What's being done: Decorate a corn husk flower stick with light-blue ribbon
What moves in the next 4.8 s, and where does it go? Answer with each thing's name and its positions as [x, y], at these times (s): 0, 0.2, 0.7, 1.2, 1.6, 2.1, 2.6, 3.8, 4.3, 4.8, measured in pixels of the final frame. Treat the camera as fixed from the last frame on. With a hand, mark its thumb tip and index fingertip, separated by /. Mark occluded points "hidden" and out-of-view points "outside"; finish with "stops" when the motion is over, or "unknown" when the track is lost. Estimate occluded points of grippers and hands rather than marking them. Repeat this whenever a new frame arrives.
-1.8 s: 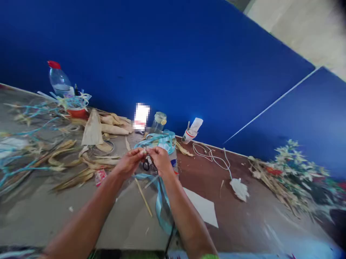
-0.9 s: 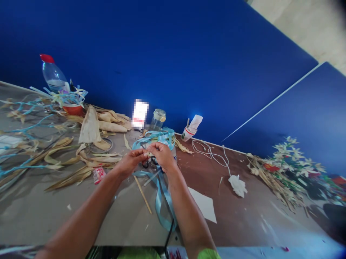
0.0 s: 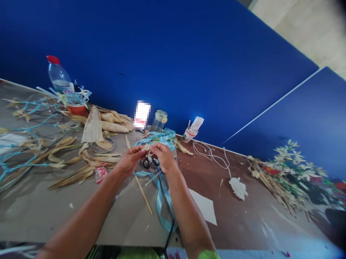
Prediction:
small corn husk flower piece: [147, 147] [148, 147] [150, 147] [142, 143] [138, 142] [141, 144] [140, 145] [144, 146] [144, 149] [146, 147]
left hand: [147, 150]/[148, 153] [147, 149]/[148, 153] [149, 151]/[148, 149] [143, 146]/[140, 144] [141, 145]/[138, 146] [143, 146]/[142, 149] [144, 146]/[142, 148] stops
right hand: [149, 146]/[151, 150] [151, 146]/[151, 149] [155, 143]/[155, 147] [158, 143]/[156, 144] [154, 154]/[151, 151] [152, 153]/[152, 153] [155, 150]/[152, 150] [150, 155]/[148, 140] [146, 152]/[144, 154] [152, 147]/[154, 146]

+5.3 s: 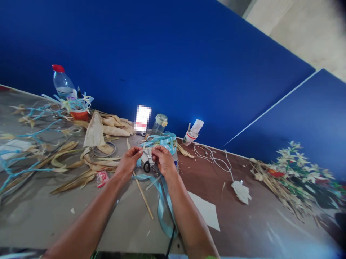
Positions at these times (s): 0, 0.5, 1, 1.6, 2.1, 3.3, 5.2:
right hand: [153, 149]/[154, 150] [153, 148]/[155, 150] [154, 148]/[156, 149] [151, 157]/[151, 160] [152, 161]/[153, 165] [154, 156]/[158, 162] [168, 149]/[166, 147]

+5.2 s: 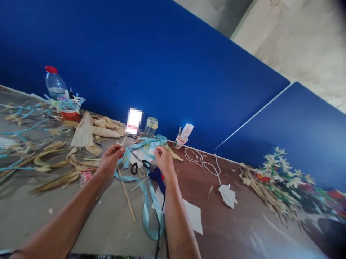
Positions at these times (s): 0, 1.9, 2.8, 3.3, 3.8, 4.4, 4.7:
blue hot glue gun: [157, 177] [154, 174] [135, 161] [136, 164] stops
right hand: [155, 152]/[153, 150] [163, 184]/[160, 173] [147, 174]/[140, 171] [141, 176]/[136, 175] stops

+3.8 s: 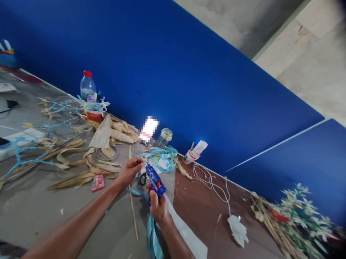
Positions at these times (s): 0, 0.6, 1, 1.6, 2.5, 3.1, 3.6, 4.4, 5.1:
blue hot glue gun: [155, 181] [155, 180] [155, 181] [154, 181] [155, 181] [156, 182] [157, 183] [169, 194] [178, 196]
right hand: [152, 191]/[149, 186] [152, 191]/[150, 185] [151, 192]/[149, 186] [151, 191]/[149, 186] [152, 191]/[149, 187] [152, 192]/[150, 185] [150, 192]/[151, 186] [168, 201]/[170, 194] [149, 184]/[151, 183]

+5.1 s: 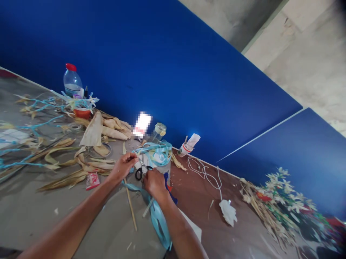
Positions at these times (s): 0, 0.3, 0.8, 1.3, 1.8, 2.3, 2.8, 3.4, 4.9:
small corn husk flower piece: [138, 156] [137, 156] [142, 161] [143, 164] [144, 165] stops
left hand: [139, 159]/[137, 160] [140, 160]/[138, 160] [143, 162]/[140, 163] [143, 164]/[141, 165] [144, 165]/[142, 165] [147, 167]/[145, 166] [146, 167]/[145, 167] [147, 168]/[145, 167] [144, 165]/[144, 167]
right hand: [145, 178]/[147, 178] [147, 177]/[146, 178] [150, 166]/[151, 162] [151, 163]/[153, 164] stops

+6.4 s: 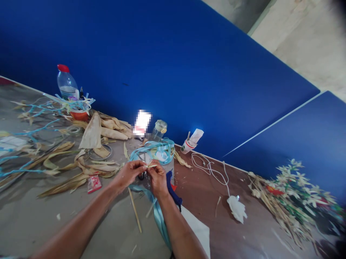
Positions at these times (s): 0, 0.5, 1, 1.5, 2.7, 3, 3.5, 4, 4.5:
small corn husk flower piece: [149, 166] [147, 167] [147, 163] [147, 166] [143, 163] [142, 162] [138, 158] stops
left hand: [148, 167]/[147, 169] [148, 170]/[144, 172] [145, 164]/[145, 168] [144, 165]/[146, 168] [141, 163]/[143, 163] [141, 162]/[142, 163] stops
right hand: [149, 167]/[149, 169] [147, 170]/[149, 167] [152, 165]/[153, 164] [152, 163]/[150, 168] [151, 163]/[151, 164] [142, 172]/[145, 167] [141, 169]/[145, 165] [144, 175]/[149, 167] [147, 175]/[150, 171]

